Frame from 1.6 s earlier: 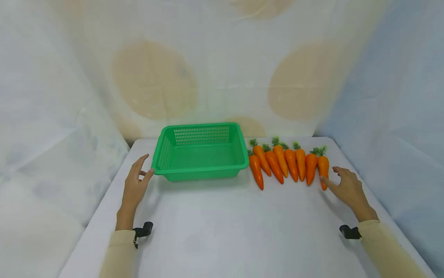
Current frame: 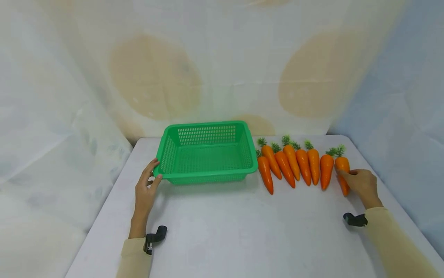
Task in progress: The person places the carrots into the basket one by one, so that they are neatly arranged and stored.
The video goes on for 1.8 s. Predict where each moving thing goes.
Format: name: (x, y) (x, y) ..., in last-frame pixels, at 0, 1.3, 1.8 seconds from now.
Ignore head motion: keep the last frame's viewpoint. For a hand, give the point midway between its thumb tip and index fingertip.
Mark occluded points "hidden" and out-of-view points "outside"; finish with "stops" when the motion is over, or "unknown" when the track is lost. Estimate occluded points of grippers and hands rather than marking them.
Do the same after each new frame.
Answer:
orange toy carrot: (343, 172) (338, 161) (322, 151)
right hand: (346, 174) (343, 162) (328, 152)

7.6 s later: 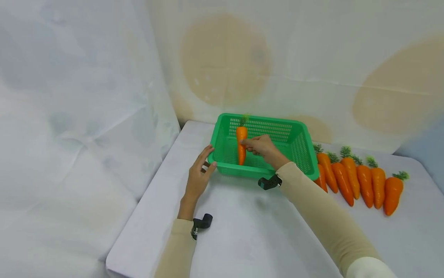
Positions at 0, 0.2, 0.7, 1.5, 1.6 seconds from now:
orange toy carrot: (241, 142) (238, 143) (233, 145) (228, 150) (228, 151)
right hand: (242, 144) (241, 147) (235, 149) stops

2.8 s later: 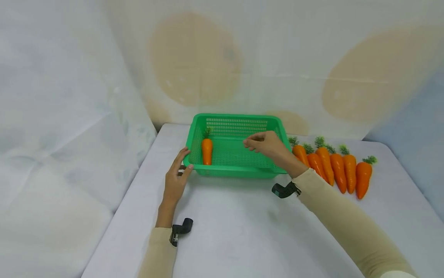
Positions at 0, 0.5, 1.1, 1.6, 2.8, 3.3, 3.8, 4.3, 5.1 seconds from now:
orange toy carrot: (363, 178) (363, 178) (363, 178) (363, 178) (363, 178) (363, 178) (371, 178) (374, 178) (372, 172)
right hand: (245, 141) (269, 140) (297, 145) (319, 153) (357, 165) (371, 172) (371, 180) (376, 181) (374, 173)

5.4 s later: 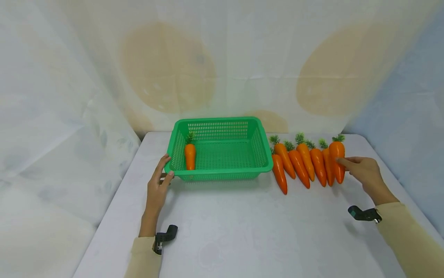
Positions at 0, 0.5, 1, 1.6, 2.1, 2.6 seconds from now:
orange toy carrot: (338, 159) (332, 157) (324, 154) (310, 149) (301, 147) (289, 144)
right hand: (343, 160) (338, 157) (330, 153) (318, 148) (308, 146) (296, 144)

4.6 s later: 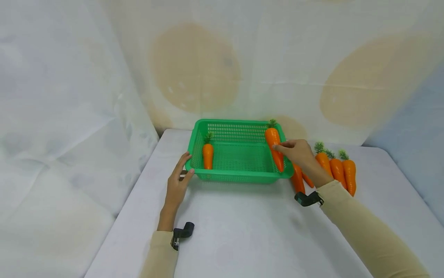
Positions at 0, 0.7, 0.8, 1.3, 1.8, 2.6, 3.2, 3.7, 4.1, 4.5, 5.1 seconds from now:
orange toy carrot: (275, 146) (263, 146) (260, 147) (249, 146) (238, 147) (224, 149) (220, 154) stops
right hand: (277, 146) (265, 146) (262, 146) (251, 147) (241, 148) (226, 154) (223, 158) (224, 155) (234, 149) (244, 148) (274, 147)

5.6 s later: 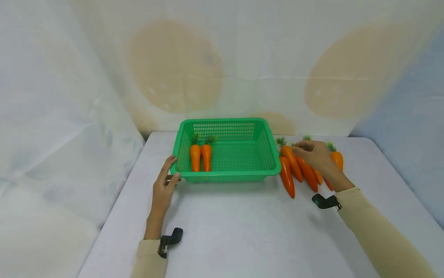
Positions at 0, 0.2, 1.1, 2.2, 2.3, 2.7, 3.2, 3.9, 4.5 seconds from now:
orange toy carrot: (338, 163) (338, 163) (338, 163) (346, 164) (345, 163) (341, 158) (329, 152) (311, 145) (290, 141)
right hand: (293, 148) (305, 148) (343, 160) (350, 163) (349, 162) (344, 157) (333, 150) (314, 142) (293, 138)

